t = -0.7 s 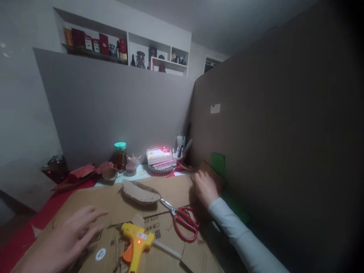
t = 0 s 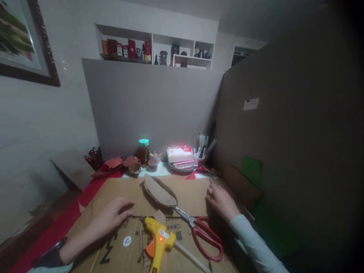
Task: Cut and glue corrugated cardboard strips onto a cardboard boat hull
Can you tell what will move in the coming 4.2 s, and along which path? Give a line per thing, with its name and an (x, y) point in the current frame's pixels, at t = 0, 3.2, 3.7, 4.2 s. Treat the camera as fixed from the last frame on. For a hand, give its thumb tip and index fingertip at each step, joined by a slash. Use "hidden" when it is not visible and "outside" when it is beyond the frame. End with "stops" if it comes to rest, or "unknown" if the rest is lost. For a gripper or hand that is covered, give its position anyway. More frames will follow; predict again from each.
cardboard boat hull: (159, 193) hidden (123, 262) (123, 262)
left hand: (131, 210)/(135, 206) (115, 208)/(115, 200) (109, 200)/(115, 197) (113, 210)/(124, 199)

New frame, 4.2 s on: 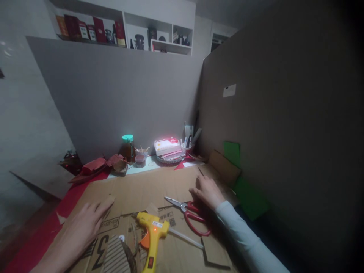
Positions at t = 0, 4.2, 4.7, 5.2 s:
long wide cardboard piece: hidden (123, 237) (112, 246) (114, 236)
left hand: (101, 214)/(113, 200) (113, 220)/(113, 216) (109, 225)/(108, 225) (110, 226)/(110, 222)
right hand: (193, 186)/(196, 180) (173, 236)/(164, 209) (199, 196)/(204, 189) (196, 199)/(199, 195)

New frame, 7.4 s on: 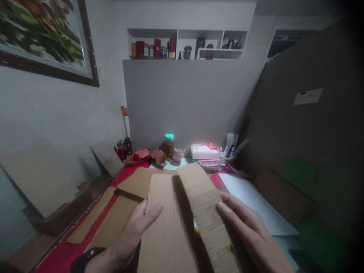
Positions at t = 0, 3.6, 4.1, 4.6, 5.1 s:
narrow printed corrugated cardboard strip: (208, 216) (189, 210) (176, 201) (175, 218) (173, 189)
long wide cardboard piece: (165, 227) (174, 230) (175, 228) (185, 249) (180, 210)
short rectangular cardboard piece: (282, 194) (282, 194) (282, 194) (282, 194) (270, 185)
left hand: (163, 201)/(166, 193) (180, 181)/(178, 179) (155, 187)/(151, 178) unknown
right hand: (217, 203)/(207, 195) (213, 225)/(203, 226) (214, 204)/(213, 196) (215, 199)/(212, 194) (267, 185)/(271, 180)

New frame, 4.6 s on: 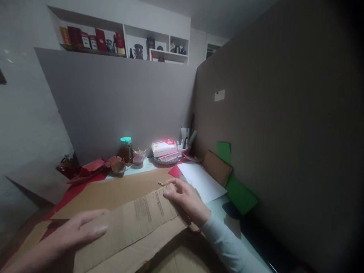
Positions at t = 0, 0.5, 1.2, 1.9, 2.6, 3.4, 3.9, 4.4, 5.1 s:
narrow printed corrugated cardboard strip: (130, 224) (126, 194) (162, 172) (153, 176) (138, 182) (122, 166) (144, 168) (153, 184) (154, 184)
long wide cardboard piece: (142, 249) (130, 213) (170, 187) (176, 181) (188, 171) stops
short rectangular cardboard piece: (217, 167) (210, 164) (204, 173) (224, 174) (162, 233) (155, 229) (147, 232) (151, 246) (145, 260)
right hand: (166, 189)/(165, 185) (208, 164)/(211, 160) (212, 171)/(203, 170) (233, 172)/(222, 169) (179, 212)/(173, 194) (177, 200)/(177, 205) (169, 203)/(165, 204) (164, 213)/(161, 198) (160, 177)/(170, 190)

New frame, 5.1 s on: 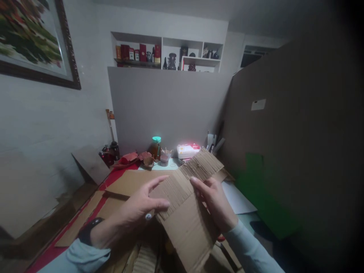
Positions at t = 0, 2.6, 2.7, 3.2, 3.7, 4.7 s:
narrow printed corrugated cardboard strip: (187, 180) (181, 186) (184, 187) (185, 187) (177, 197) (143, 188)
short rectangular cardboard piece: (189, 231) (177, 207) (178, 207) (183, 212) (181, 229) (160, 194)
left hand: (172, 204)/(174, 177) (156, 193)/(152, 179) (155, 189)/(152, 174) (165, 193)/(161, 182) (162, 189)/(170, 190) (147, 187)/(149, 186)
right hand: (192, 176)/(200, 189) (212, 181)/(213, 192) (211, 182)/(213, 194) (210, 180)/(209, 187) (198, 179)/(198, 182) (203, 218)/(203, 221)

